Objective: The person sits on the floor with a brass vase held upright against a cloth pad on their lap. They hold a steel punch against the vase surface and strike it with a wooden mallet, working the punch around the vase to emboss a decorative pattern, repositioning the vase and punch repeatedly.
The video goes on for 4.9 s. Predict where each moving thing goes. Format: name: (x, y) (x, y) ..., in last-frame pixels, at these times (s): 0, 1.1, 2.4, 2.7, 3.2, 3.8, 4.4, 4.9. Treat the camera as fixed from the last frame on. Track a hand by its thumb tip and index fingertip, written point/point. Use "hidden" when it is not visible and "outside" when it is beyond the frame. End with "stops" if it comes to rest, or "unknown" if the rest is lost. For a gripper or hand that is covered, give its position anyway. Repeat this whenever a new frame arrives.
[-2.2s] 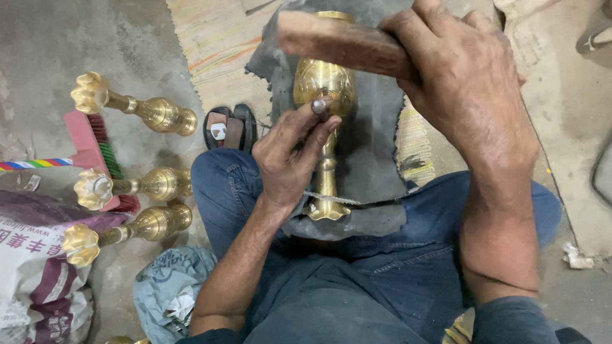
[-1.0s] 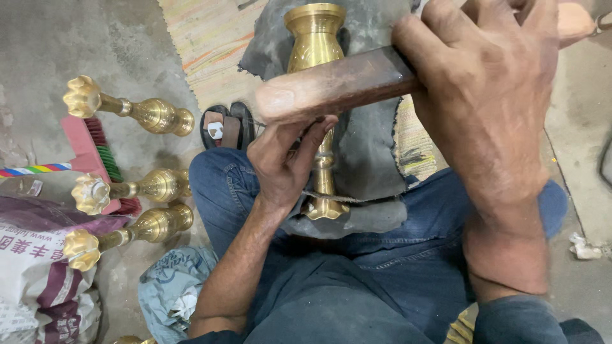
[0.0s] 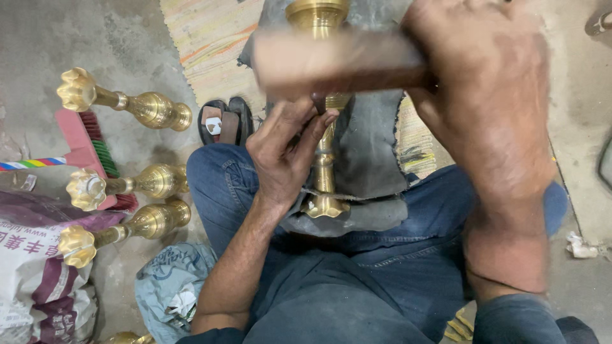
wooden mallet block: (397, 59) (410, 33) (394, 50) (401, 33) (392, 62) (407, 33) (397, 59) (388, 45)
steel punch: (319, 105) (317, 97) (320, 97) (320, 95) (322, 101) (323, 93) (323, 102) (322, 94)
left hand: (330, 117)/(317, 101) (328, 118)/(315, 88) (325, 114)/(314, 85) (326, 114)/(315, 85) (328, 116)/(316, 101) (329, 119)/(318, 95) (326, 120)/(314, 96) (329, 116)/(322, 87)
right hand: (436, 68)/(429, 50) (431, 64)/(429, 47) (423, 69)/(418, 41) (415, 63)/(410, 20) (421, 70)/(420, 51) (410, 70)/(413, 45) (399, 52)/(405, 23) (406, 62)/(410, 37)

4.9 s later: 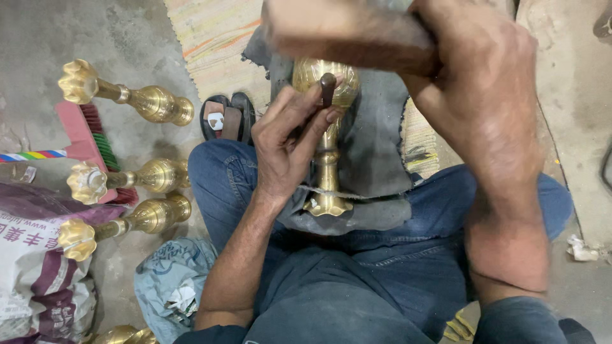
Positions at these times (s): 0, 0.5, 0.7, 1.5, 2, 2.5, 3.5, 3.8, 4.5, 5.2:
wooden mallet block: (397, 43) (367, 33) (340, 29) (393, 37) (464, 11) (404, 35) (434, 26) (420, 32) (401, 53) (390, 62)
steel punch: (327, 91) (285, 94) (248, 88) (333, 87) (338, 87) (339, 85) (339, 86) (338, 86) (337, 91) (337, 96)
engraved brass vase: (336, 98) (336, 98) (323, 98) (323, 71) stops
left hand: (333, 114)/(327, 84) (295, 107)/(286, 86) (261, 95)/(250, 70) (336, 111)/(330, 79) (338, 116)/(334, 82) (339, 114)/(335, 80) (340, 115)/(333, 79) (339, 115)/(333, 81) (339, 114)/(335, 82) (338, 114)/(337, 89)
right hand: (415, 61)/(420, 35) (350, 62)/outside (326, 96)/outside (408, 64)/(407, 12) (411, 37)/(447, 30) (413, 56)/(426, 19) (426, 49)/(436, 6) (416, 51)/(427, 20) (425, 60)/(426, 37) (414, 72)/(419, 45)

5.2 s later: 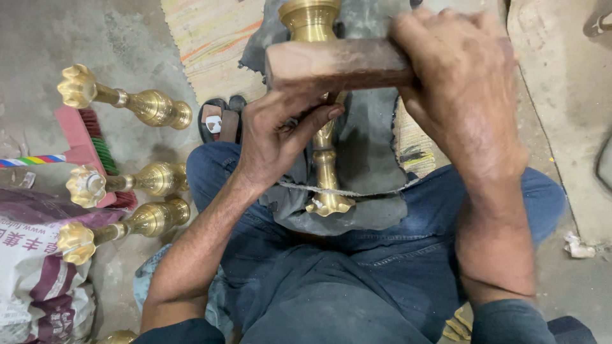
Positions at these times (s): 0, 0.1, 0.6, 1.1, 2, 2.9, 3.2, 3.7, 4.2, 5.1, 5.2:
wooden mallet block: (382, 63) (392, 47) (410, 32) (384, 56) (390, 56) (408, 35) (395, 56) (405, 58) (400, 56) stops
left hand: (333, 115)/(332, 90) (331, 113)/(328, 79) (333, 116)/(327, 83) (329, 113)/(323, 92) (331, 114)/(326, 80) (329, 111)/(324, 78) (330, 114)/(322, 81) (331, 114)/(326, 96) (329, 112)/(325, 86) (326, 114)/(322, 80) (325, 110)/(321, 81)
right hand: (407, 72)/(411, 46) (421, 69)/(419, 39) (397, 68)/(407, 26) (412, 69)/(406, 38) (400, 65)/(412, 35) (423, 70)/(429, 37) (410, 67)/(417, 43) (422, 66)/(425, 43) (419, 68)/(424, 43) (430, 72)/(429, 48) (432, 73)/(432, 45)

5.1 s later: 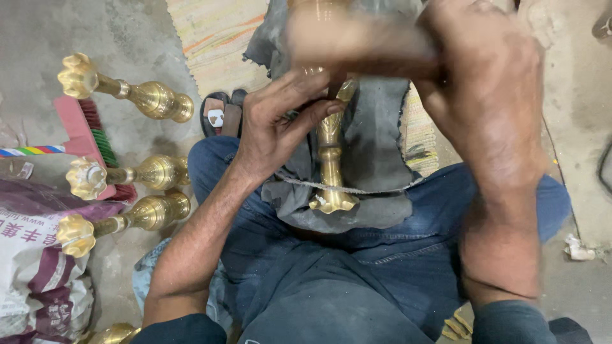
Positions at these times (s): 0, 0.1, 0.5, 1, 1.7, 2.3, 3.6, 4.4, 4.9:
wooden mallet block: (406, 50) (406, 49) (410, 55) (406, 41) (350, 28) (413, 28) (414, 36) (422, 34) (415, 46)
steel punch: (336, 85) (333, 89) (332, 93) (334, 88) (302, 76) (357, 76) (357, 74) (357, 78) (351, 80)
engraved brass vase: (330, 123) (330, 123) (330, 123) (330, 123) (326, 100) (321, 55) stops
left hand: (332, 110)/(329, 76) (330, 107)/(328, 77) (331, 111)/(331, 82) (331, 113)/(332, 78) (316, 98)/(309, 64) (351, 103)/(348, 71) stops
right hand: (439, 70)/(440, 45) (441, 71)/(443, 43) (430, 62)/(433, 36) (426, 66)/(439, 40) (338, 96)/outside (423, 55)/(429, 10) (412, 58)/(429, 24) (416, 45)/(430, 27) (415, 51)/(431, 31)

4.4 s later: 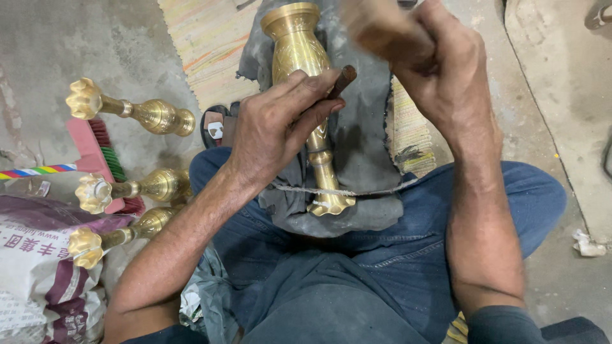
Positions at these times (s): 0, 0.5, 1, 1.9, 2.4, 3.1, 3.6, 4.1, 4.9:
wooden mallet block: (402, 38) (396, 49) (402, 47) (416, 33) (395, 55) (359, 30) (304, 38) (316, 38) (393, 41)
steel punch: (340, 84) (336, 86) (338, 87) (336, 85) (333, 91) (246, 119) (280, 148) (275, 146) (317, 107)
engraved brass vase: (302, 65) (302, 65) (302, 65) (302, 65) (302, 65) (305, 103) (306, 113) (306, 110) (314, 136)
left hand: (335, 110)/(333, 76) (336, 107)/(331, 78) (338, 110)/(332, 77) (334, 112)/(329, 74) (335, 109)/(327, 81) (262, 122)/(247, 99) (290, 155)/(281, 133) (285, 151)/(274, 125) (325, 119)/(311, 96)
right hand: (397, 49)/(409, 31) (398, 55)/(410, 35) (404, 44)/(423, 28) (408, 54)/(417, 23) (402, 68)/(417, 48) (333, 81)/(358, 2) (298, 105)/outside (306, 106)/(322, 2) (416, 52)/(404, 19)

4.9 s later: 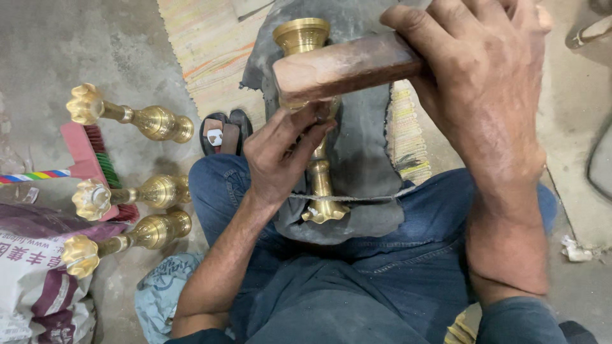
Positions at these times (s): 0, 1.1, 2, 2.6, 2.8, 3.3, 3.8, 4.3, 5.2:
wooden mallet block: (397, 55) (392, 67) (389, 66) (387, 66) (388, 67) (386, 72) (386, 64) (393, 70) (423, 33)
steel punch: (320, 117) hidden (317, 112) (318, 110) (316, 113) (317, 116) (317, 119) (316, 114) (314, 103)
right hand: (418, 66)/(409, 35) (413, 66)/(410, 50) (413, 75)/(409, 50) (400, 69)/(405, 44) (405, 62)/(407, 44) (399, 72)/(402, 47) (417, 72)/(411, 53) (421, 71)/(414, 53) (403, 65)/(397, 37)

